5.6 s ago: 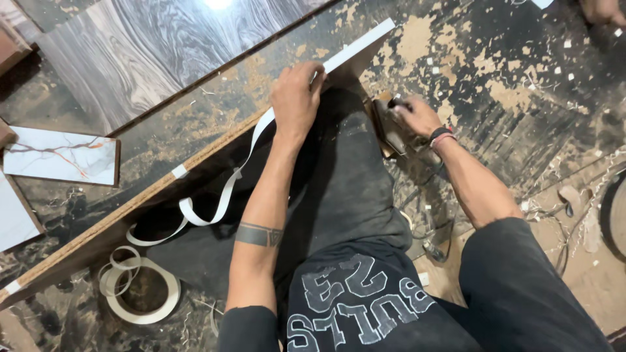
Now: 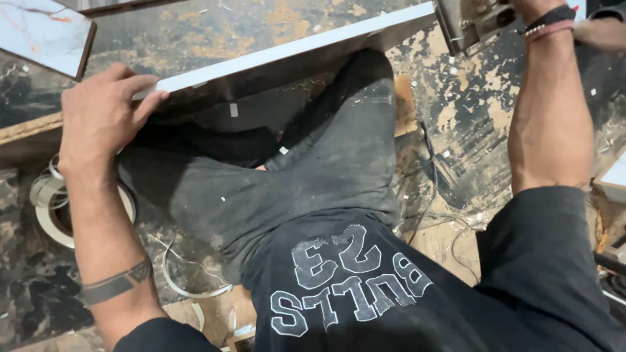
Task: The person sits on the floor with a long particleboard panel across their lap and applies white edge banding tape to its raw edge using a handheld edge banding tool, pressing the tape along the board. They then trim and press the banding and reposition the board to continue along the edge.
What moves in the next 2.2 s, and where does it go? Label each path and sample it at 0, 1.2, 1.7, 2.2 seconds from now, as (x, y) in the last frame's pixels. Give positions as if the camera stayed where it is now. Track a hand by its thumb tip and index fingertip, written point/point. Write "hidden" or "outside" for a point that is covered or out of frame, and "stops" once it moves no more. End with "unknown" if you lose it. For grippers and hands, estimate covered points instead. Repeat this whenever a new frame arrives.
long particleboard panel: (201, 93) (194, 88) (184, 90) (184, 90)
metal iron with black handle: hidden (257, 70) (417, 20) (415, 20)
left hand: (164, 93)/(150, 88) (171, 90)/(157, 83) (182, 75)/(168, 71) unknown

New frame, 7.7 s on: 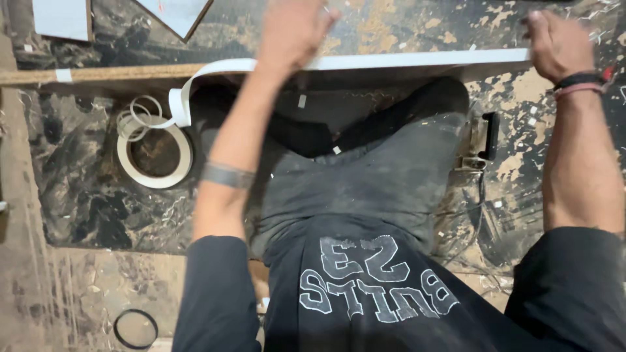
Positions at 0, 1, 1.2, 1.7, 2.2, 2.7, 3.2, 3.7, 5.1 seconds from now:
long particleboard panel: (279, 76) (264, 85) (271, 76) (281, 80) (280, 79) (266, 80) (270, 81) (268, 81) (285, 83)
white edge banding strip: (303, 64) (301, 69) (278, 68) (281, 70) (287, 70) (269, 72) (289, 71) (279, 74) (296, 73)
left hand: (330, 25)/(319, 15) (335, 83)/(318, 53) (343, 83)/(318, 55) (360, 43)/(344, 29) (384, 45)/(370, 18) (339, 37)/(326, 40) (386, 84)/(409, 38) (331, 80)/(337, 50) (363, 83)/(377, 45)
right hand: (534, 13)/(521, 23) (446, 35)/(447, 35) (323, 35)/(320, 25) outside/(526, 15) (530, 8)/(537, 22) (334, 50)/(335, 20) (508, 39)/(515, 11) (508, 42)/(498, 45) (527, 52)/(513, 44)

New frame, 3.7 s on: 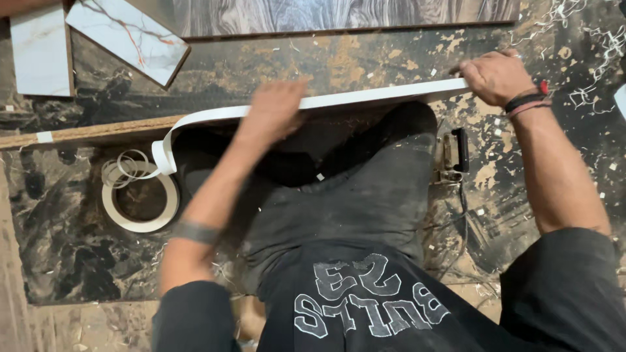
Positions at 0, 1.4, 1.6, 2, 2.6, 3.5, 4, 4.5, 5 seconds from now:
long particleboard panel: (249, 117) (265, 118) (260, 120) (250, 117) (385, 98) (422, 95) (404, 94) stops
white edge banding strip: (259, 110) (275, 108) (264, 111) (254, 107) (383, 88) (402, 88) (377, 93) (386, 87) (374, 93)
left hand: (308, 112)/(310, 85) (338, 112)/(346, 77) (295, 119)/(284, 96) (294, 111)/(288, 95) (295, 105)/(287, 98) (265, 123)/(267, 111) (208, 141)/(212, 140) unknown
right hand: (465, 64)/(457, 66) (481, 72)/(468, 66) (465, 70)/(456, 58) (298, 116)/(288, 69) (443, 87)/(446, 78) (415, 101)/(422, 86) (424, 102)/(429, 89) (430, 101)/(433, 88) (432, 101)/(436, 88)

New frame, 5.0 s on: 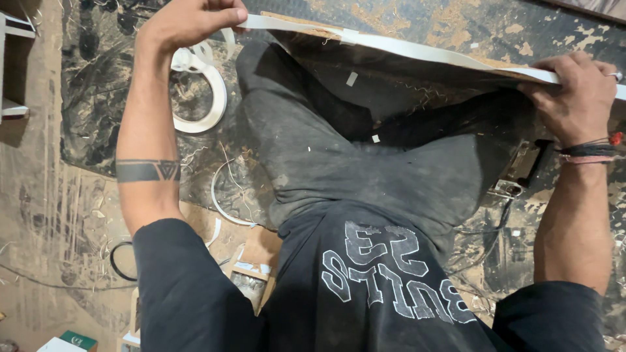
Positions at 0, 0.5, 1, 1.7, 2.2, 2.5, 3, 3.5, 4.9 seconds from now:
long particleboard panel: (499, 76) (502, 80) (499, 79) (500, 78) (505, 84) (536, 86) (513, 79) (505, 77) (541, 79)
metal iron with black handle: (521, 168) (521, 168) (521, 168) (521, 168) (521, 168) (521, 168) (521, 168) (532, 168) (450, 62)
white edge banding strip: (479, 65) (483, 67) (483, 68) (489, 68) (493, 66) (526, 71) (521, 69) (512, 69) (549, 69)
left hand: (244, 17)/(246, 21) (251, 13)/(244, 13) (263, 24)/(257, 26) (240, 9)/(241, 17) (215, 13)/outside (451, 77)/(459, 41) (480, 65)/(483, 50) (460, 66)/(454, 54) (370, 42)/(364, 34)
right hand: (532, 97)/(544, 83) (531, 98)/(542, 84) (522, 98)/(536, 81) (516, 96)/(531, 79) (514, 96)/(530, 79) (512, 90)/(535, 64) (561, 136)/(590, 142) (538, 151)/(540, 152) (458, 13)/(450, 34)

